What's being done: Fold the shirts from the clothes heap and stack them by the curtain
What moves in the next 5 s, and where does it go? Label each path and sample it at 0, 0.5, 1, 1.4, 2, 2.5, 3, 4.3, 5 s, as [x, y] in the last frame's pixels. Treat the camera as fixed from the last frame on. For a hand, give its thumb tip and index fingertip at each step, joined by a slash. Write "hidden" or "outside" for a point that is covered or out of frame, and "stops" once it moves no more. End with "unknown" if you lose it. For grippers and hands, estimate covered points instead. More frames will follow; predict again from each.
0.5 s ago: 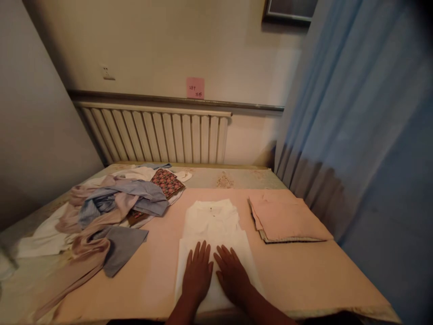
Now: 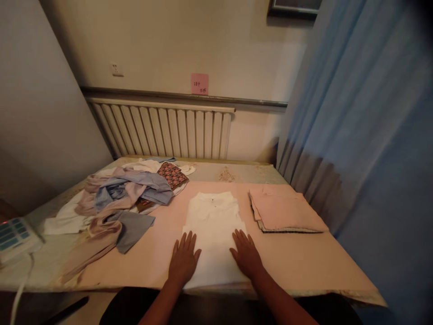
left hand: [197, 250]/[197, 236] [214, 256]/[215, 242] [215, 264]/[216, 249] [206, 269]/[207, 252] [199, 272]/[201, 255] [224, 261]/[224, 247] [218, 266]/[219, 249] [212, 267]/[216, 250] [211, 267]/[216, 250]
right hand: [232, 248]/[232, 234] [228, 260]/[225, 247] [224, 268]/[222, 254] [229, 272]/[228, 255] unknown

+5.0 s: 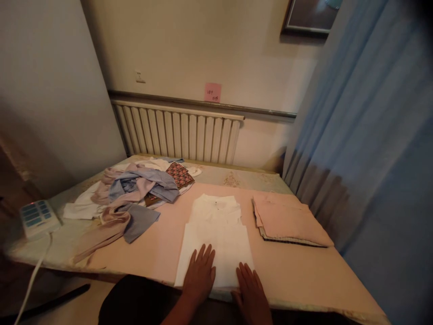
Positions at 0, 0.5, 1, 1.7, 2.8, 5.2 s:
left hand: [210, 266]/[216, 250] [209, 267]/[215, 251] [209, 267]/[215, 251] [209, 267]/[215, 251] [202, 282]/[208, 262] [194, 224]/[196, 219]
right hand: [235, 289]/[236, 268] [236, 289]/[236, 269] [236, 288]/[236, 269] [236, 288]/[236, 269] [253, 283]/[240, 271] [250, 227]/[250, 219]

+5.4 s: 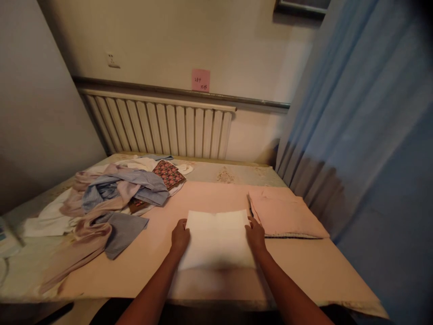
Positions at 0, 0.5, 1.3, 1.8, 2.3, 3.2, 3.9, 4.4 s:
left hand: [186, 230]/[188, 222] [219, 240]/[221, 229] [216, 244]/[213, 231] [203, 244]/[201, 231] unknown
right hand: [249, 226]/[247, 218] [228, 242]/[223, 232] [226, 246]/[223, 236] stops

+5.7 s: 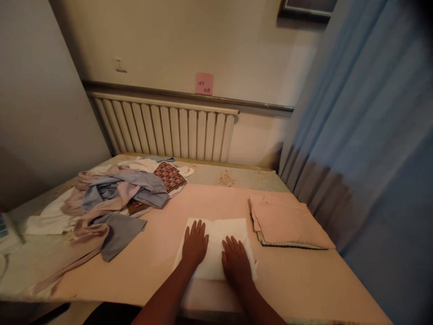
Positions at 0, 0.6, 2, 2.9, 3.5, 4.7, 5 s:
white shirt: [216, 246] [216, 246] [215, 251] [214, 267] [214, 266] [215, 269] [214, 271]
left hand: [206, 234]/[205, 223] [205, 234]/[203, 222] [181, 265]/[188, 258] [186, 238]/[184, 248] [175, 251]/[177, 243] [196, 279]/[199, 278] [195, 284]/[196, 286]
right hand: [226, 252]/[222, 241] [224, 244]/[223, 233] [254, 270]/[245, 261] [245, 242]/[243, 241] [253, 249]/[251, 242] [230, 287]/[230, 287] [235, 292]/[230, 294]

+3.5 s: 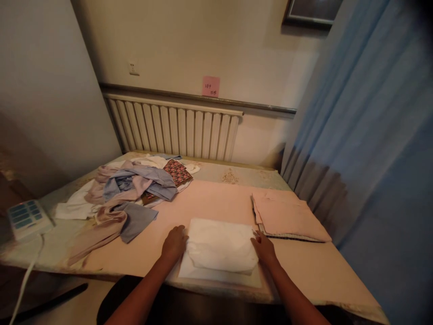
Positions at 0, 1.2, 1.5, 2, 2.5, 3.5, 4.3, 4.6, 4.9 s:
left hand: [185, 236]/[186, 230] [204, 261]/[206, 260] [203, 263]/[205, 265] [204, 262]/[211, 249] [206, 268]/[209, 260] [206, 260]/[206, 257] [207, 254]/[207, 251] [214, 270]/[215, 269] [200, 268]/[204, 267]
right hand: [255, 238]/[253, 232] [234, 268]/[234, 268] [238, 272]/[234, 274] [235, 268]/[232, 261] [232, 269]/[231, 266] [231, 262]/[231, 262] [231, 259]/[231, 257] [232, 257]/[231, 252] [243, 275]/[240, 273]

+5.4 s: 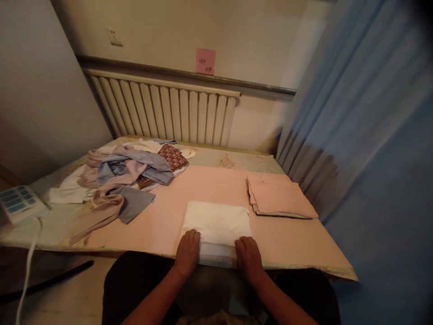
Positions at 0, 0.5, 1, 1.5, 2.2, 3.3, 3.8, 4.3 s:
left hand: [194, 241]/[198, 238] [191, 244]/[196, 238] [194, 240]/[193, 244] [194, 237]/[196, 242] [191, 244]/[190, 244] [197, 237]/[199, 237] [197, 234]/[199, 234] [193, 238]/[195, 238]
right hand: [240, 247]/[235, 246] [244, 249]/[238, 247] [224, 244]/[217, 235] [211, 231]/[211, 234] stops

